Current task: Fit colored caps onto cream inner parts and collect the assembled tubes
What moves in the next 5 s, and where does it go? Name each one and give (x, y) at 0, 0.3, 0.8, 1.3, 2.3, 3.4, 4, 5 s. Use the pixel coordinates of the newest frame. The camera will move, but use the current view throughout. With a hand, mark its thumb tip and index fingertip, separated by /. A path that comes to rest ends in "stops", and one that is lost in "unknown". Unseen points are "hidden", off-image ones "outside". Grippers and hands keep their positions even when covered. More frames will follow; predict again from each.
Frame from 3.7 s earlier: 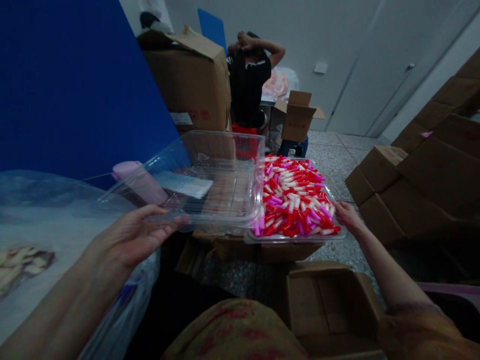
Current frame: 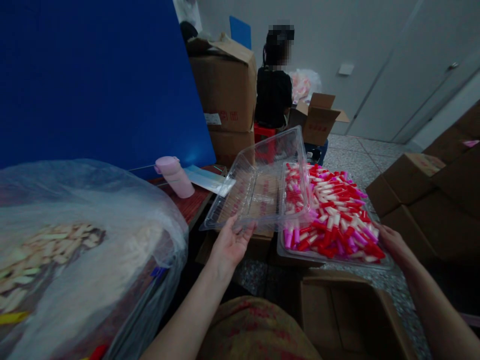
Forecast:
clear tray filled with red and pink capped tubes: (332, 215) (332, 216) (332, 219) (331, 216) (324, 215) (324, 211) (330, 216) (443, 348)
empty clear plastic tray: (261, 185) (263, 185) (266, 178) (263, 179) (250, 187) (243, 180) stops
left hand: (239, 218)/(241, 216) (245, 217)/(243, 214) (250, 224)/(252, 216) (243, 223)/(250, 221) (212, 222)/(222, 218) (291, 197)/(288, 205) (294, 205)/(289, 209) (380, 327)/(376, 324)
right hand: (370, 223)/(374, 232) (370, 223)/(374, 232) (371, 223)/(371, 231) (372, 224)/(372, 232) (365, 221)/(369, 227) (356, 197)/(359, 206) (363, 199)/(365, 210) outside

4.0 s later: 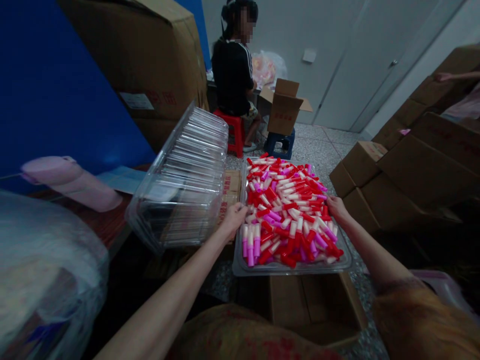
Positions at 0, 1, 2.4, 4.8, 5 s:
clear tray filled with red and pink capped tubes: (289, 215) (384, 329) (354, 331) hidden (309, 315)
left hand: (251, 209)/(246, 213) (333, 329)/(330, 326) (314, 348)/(308, 341) (228, 346)/(235, 345) outside
right hand: (321, 193)/(323, 203) (429, 312)/(430, 310) (394, 343)/(388, 333) unknown

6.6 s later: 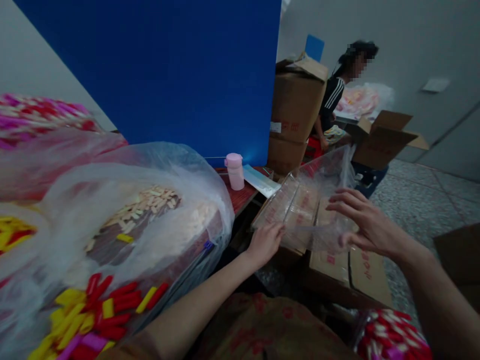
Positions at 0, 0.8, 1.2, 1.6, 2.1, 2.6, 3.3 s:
clear tray filled with red and pink capped tubes: (390, 338) (390, 338) (390, 338) outside outside outside outside
empty clear plastic tray: (309, 203) (311, 208) (316, 209) (318, 215) stops
left hand: (283, 232)/(285, 229) (293, 241)/(293, 238) (300, 256)/(303, 240) (293, 263)/(299, 249) (278, 267)/(288, 257) (275, 270)/(281, 261) (262, 280)/(273, 273)
right hand: (333, 241)/(322, 213) (337, 276)/(345, 252) (366, 315)/(372, 310) (351, 342)/(362, 342) (346, 343)/(356, 338) (340, 346)/(347, 344) (347, 353)/(347, 348)

